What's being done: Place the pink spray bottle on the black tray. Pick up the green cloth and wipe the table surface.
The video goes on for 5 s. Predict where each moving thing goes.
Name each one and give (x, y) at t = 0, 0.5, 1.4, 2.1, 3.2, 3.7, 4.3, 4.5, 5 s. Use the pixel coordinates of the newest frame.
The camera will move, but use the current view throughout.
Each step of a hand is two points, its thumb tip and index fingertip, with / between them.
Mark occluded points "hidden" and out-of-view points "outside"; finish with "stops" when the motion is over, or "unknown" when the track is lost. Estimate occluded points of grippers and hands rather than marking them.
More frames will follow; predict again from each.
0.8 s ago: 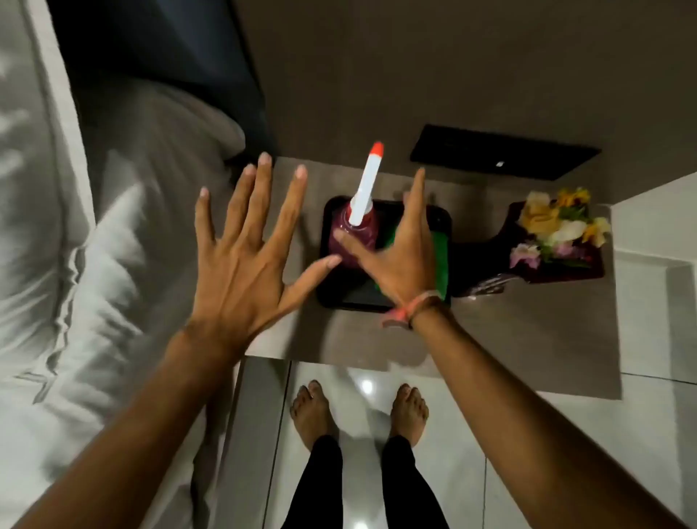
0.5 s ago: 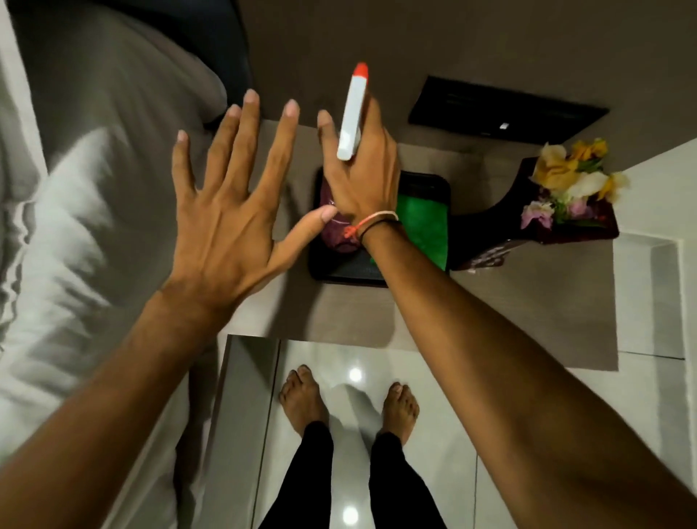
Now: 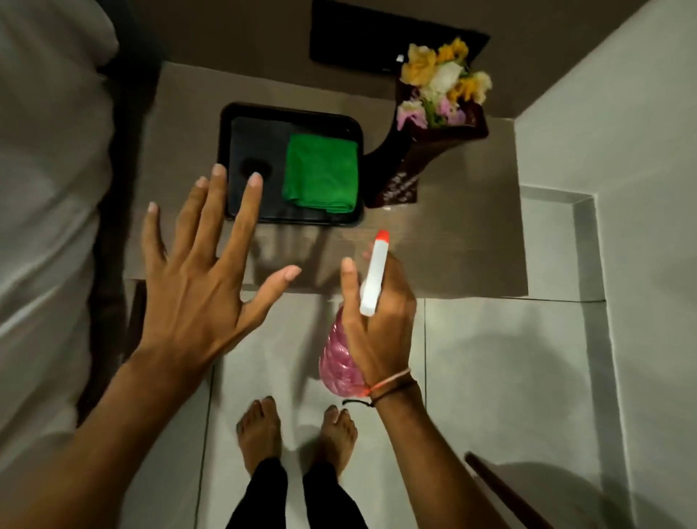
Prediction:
pink spray bottle: (351, 344) (363, 364) (307, 311) (231, 136) (245, 130) stops
green cloth: (321, 172) (321, 172) (321, 172) (321, 172) (329, 168) (392, 274) (409, 327) (410, 327) (448, 189)
left hand: (293, 258)/(248, 185) (306, 282)/(267, 206) (234, 244)/(198, 178) (219, 233)/(189, 190) (310, 176)/(297, 186) (379, 270)/(357, 263) (455, 164)/(461, 44) (453, 151)/(458, 39) (451, 97)/(476, 13)
right hand: (349, 258)/(372, 243) (370, 280)/(371, 306) (316, 234)/(316, 233) (194, 41)/(231, 47) (421, 267)/(426, 256) (418, 265)/(364, 256) (405, 330)/(402, 312) (403, 332)/(407, 312) (427, 201)/(477, 184)

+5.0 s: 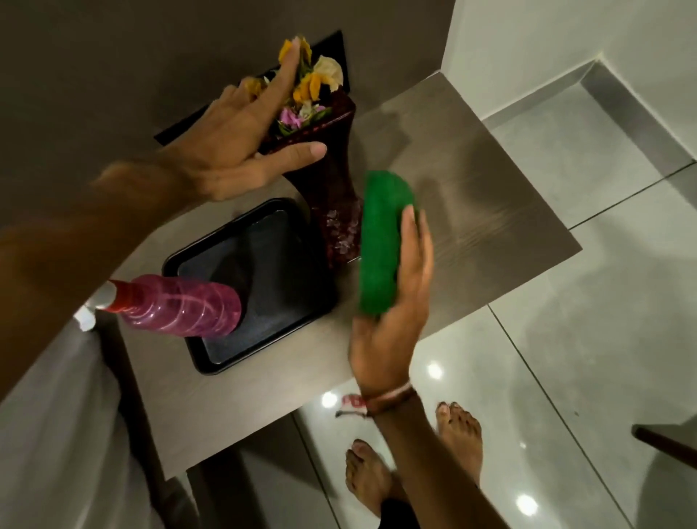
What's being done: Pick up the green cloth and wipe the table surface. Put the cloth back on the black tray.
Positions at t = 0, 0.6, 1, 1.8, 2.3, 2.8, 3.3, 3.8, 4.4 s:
green cloth: (384, 240) (338, 224) (349, 252) (422, 238) (384, 258) (456, 277) (383, 279) (391, 316) (254, 277)
left hand: (321, 146)/(292, 38) (314, 145)/(294, 47) (316, 150)/(301, 50) (313, 131)/(321, 61) (321, 133)/(319, 68) (306, 288)/(297, 235) (341, 404)/(332, 391) (302, 156)/(288, 64) (6, 196)/outside
right hand: (372, 264)/(414, 213) (334, 255)/(331, 205) (368, 284)/(337, 239) (412, 287)/(441, 226) (366, 289)/(377, 237) (438, 310)/(444, 270) (383, 315)/(358, 289) (404, 315)/(393, 285) (280, 275)/(292, 237)

